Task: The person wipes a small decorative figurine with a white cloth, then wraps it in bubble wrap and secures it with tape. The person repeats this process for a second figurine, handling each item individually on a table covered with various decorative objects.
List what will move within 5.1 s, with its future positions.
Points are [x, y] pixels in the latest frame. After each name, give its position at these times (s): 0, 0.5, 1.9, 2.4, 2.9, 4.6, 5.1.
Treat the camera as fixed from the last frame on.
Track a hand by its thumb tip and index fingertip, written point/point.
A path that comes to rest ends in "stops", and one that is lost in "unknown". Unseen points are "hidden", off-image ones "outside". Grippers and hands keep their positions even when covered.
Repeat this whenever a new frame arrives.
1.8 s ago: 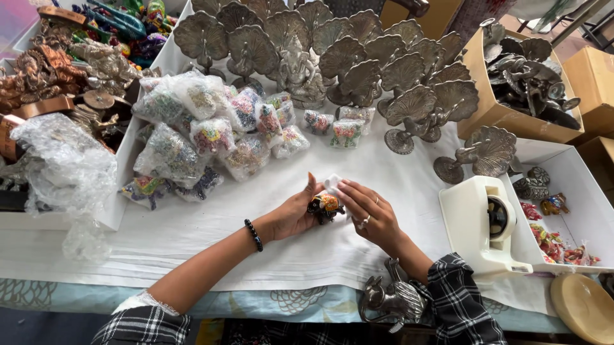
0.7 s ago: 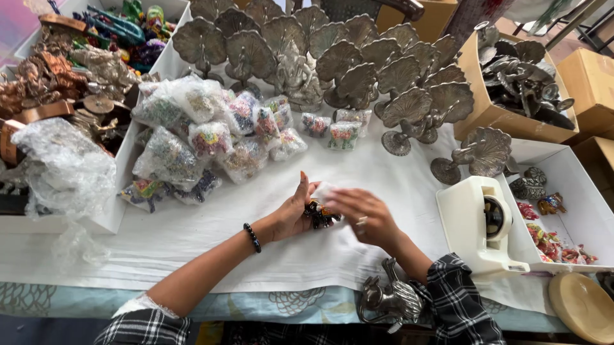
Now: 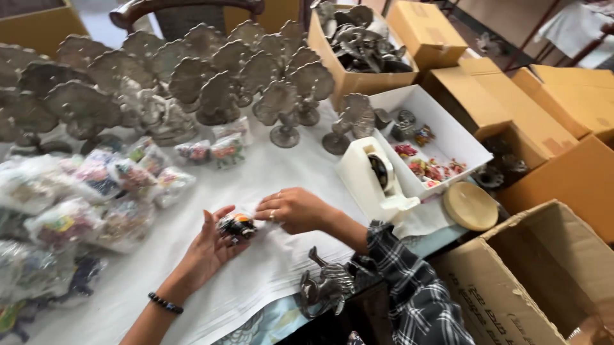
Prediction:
black and orange elephant figurine: [238, 228] [243, 227] [257, 215] [231, 226] [202, 238] stops
small white cloth: [259, 219] [431, 134] [400, 161] stops
clear bubble wrap: hidden hidden [431, 325] [405, 222] [174, 189] [125, 182] [170, 200]
left hand: [202, 212]/[236, 208] [225, 213]/[246, 211] [253, 198]/[243, 190] [296, 220]/[283, 150] [134, 163]/[128, 129] [135, 195]/[120, 155] [180, 213]/[179, 194]
right hand: [277, 216]/[254, 220] [432, 137]/[427, 122] [451, 274]/[444, 272] [425, 141]/[438, 156] [225, 297]/[221, 204] unknown

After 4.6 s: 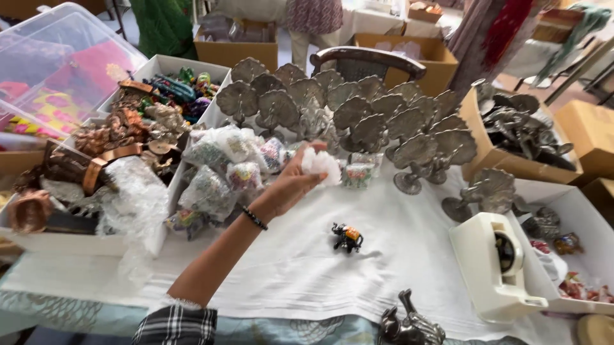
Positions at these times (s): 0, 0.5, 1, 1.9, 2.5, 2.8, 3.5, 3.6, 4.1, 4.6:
clear bubble wrap: [321, 166] [320, 194] [310, 188] [314, 187] [330, 197] [329, 198] [335, 213] [336, 211] [343, 220] [330, 212]
silver lion figurine: [411, 326] [411, 326] [411, 326] [370, 287] [375, 307] stops
left hand: [326, 176]/[325, 148] [326, 206]/[325, 194] [307, 193]/[306, 186] [313, 203]/[311, 180] [334, 211]/[326, 209] [334, 210]/[326, 208] [326, 209]/[333, 207] [329, 212]/[334, 210] [336, 223]/[334, 228] [323, 217]/[339, 199]

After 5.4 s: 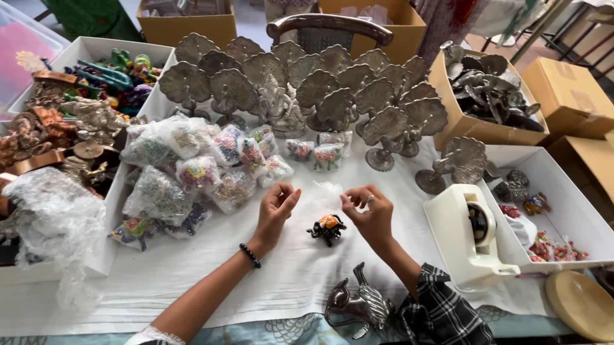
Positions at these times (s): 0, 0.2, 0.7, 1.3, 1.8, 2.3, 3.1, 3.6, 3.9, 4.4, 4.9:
clear bubble wrap: [328, 194] [321, 199] [322, 202] [329, 201] [329, 204] [332, 216] [329, 201] [328, 210] [330, 210] [329, 212] [329, 216]
left hand: [300, 198]/[296, 197] [320, 215]/[315, 205] [306, 199]/[311, 202] [301, 198]/[309, 204] [288, 190]/[300, 192] [323, 220]/[323, 211] [306, 203]/[310, 213] [315, 216]/[316, 215] [311, 210]/[313, 212] [314, 209]/[316, 209] [318, 220]/[316, 214]
right hand: [341, 198]/[346, 197] [329, 213]/[332, 209] [339, 197]/[336, 199] [355, 189]/[352, 190] [361, 186]/[353, 190] [344, 209]/[344, 193] [349, 206]/[357, 193] [342, 213]/[338, 200] [341, 210]/[347, 185] [335, 217]/[331, 202] [331, 213]/[328, 212]

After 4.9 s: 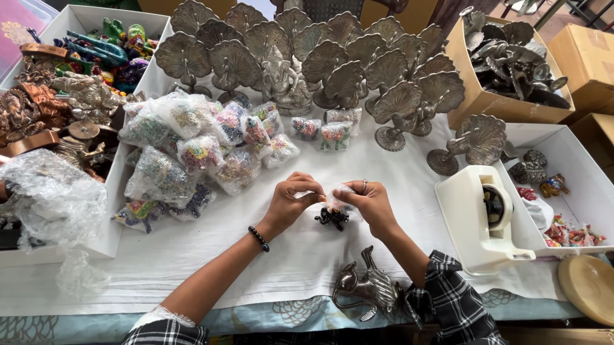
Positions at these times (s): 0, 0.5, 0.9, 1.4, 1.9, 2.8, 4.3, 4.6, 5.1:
black and orange elephant figurine: [333, 217] [333, 217] [333, 217] [333, 217] [333, 217] [333, 212] [340, 183] stops
clear bubble wrap: [336, 196] [354, 193] [340, 185] [347, 180] [348, 176] [344, 176] [338, 201] [339, 204] [334, 201]
left hand: [324, 200]/[323, 194] [323, 199]/[324, 194] [320, 189]/[313, 175] [323, 194]/[320, 170] [312, 190]/[311, 160] [313, 202]/[322, 197] [333, 237]/[338, 233] [334, 240]/[341, 233] [307, 200]/[335, 189]
right hand: [338, 193]/[334, 192] [361, 176]/[357, 177] [359, 175]/[352, 166] [382, 171]/[368, 158] [401, 174]/[413, 163] [353, 220]/[337, 201] [341, 200]/[342, 173] [343, 202]/[342, 176] [342, 236]/[338, 228]

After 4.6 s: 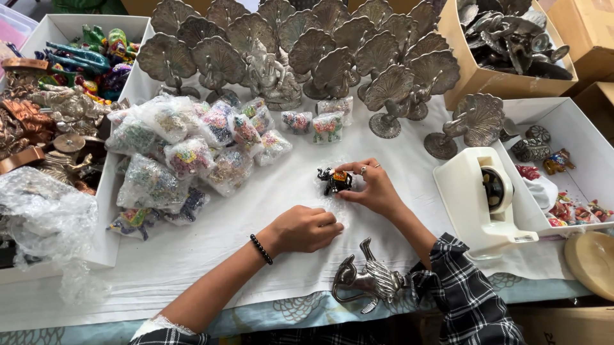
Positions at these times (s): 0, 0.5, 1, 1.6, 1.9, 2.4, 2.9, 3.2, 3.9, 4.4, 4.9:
black and orange elephant figurine: [336, 180] [336, 178] [336, 179] [344, 185] [333, 187] [339, 188] [344, 185] [340, 187] [343, 191] stops
clear bubble wrap: [335, 199] [330, 196] [328, 171] [333, 172] [331, 186] [335, 191] [343, 183] [340, 184] [338, 185] [336, 189] [328, 180]
left hand: [332, 236]/[339, 229] [303, 198]/[330, 185] [338, 186]/[329, 168] [333, 180]/[315, 158] [337, 193]/[340, 177] [343, 200]/[344, 172] [341, 202]/[349, 183] [352, 206]/[347, 184] [329, 173]/[332, 178] [316, 161]/[318, 174] [275, 128]/[286, 123]
right hand: [340, 197]/[338, 171] [340, 231]/[335, 224] [346, 166]/[346, 165] [343, 194]/[343, 173] [345, 202]/[344, 181] [348, 195]/[353, 188] [348, 189]/[360, 179] [344, 189]/[359, 177] [341, 190]/[343, 186] stops

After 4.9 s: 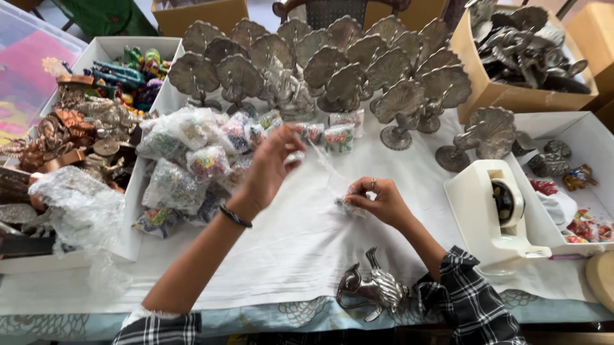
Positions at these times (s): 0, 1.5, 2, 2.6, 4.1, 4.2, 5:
black and orange elephant figurine: [351, 202] [353, 204] [365, 188] [366, 193] [356, 216] [357, 216] [365, 189]
clear bubble wrap: [338, 187] [352, 203] [363, 189] [367, 194] [356, 216] [357, 216] [365, 187]
left hand: [288, 137]/[299, 132] [345, 214]/[350, 194] [343, 210]/[348, 201] [345, 216]/[368, 207] [351, 206]/[359, 196] [352, 208]/[359, 197] [356, 201]/[363, 197]
right hand: [348, 198]/[351, 197] [373, 184]/[370, 170] [370, 195]/[365, 176] [371, 199]/[365, 185] [362, 228]/[351, 205] [362, 229]/[353, 206] [370, 201]/[367, 200]

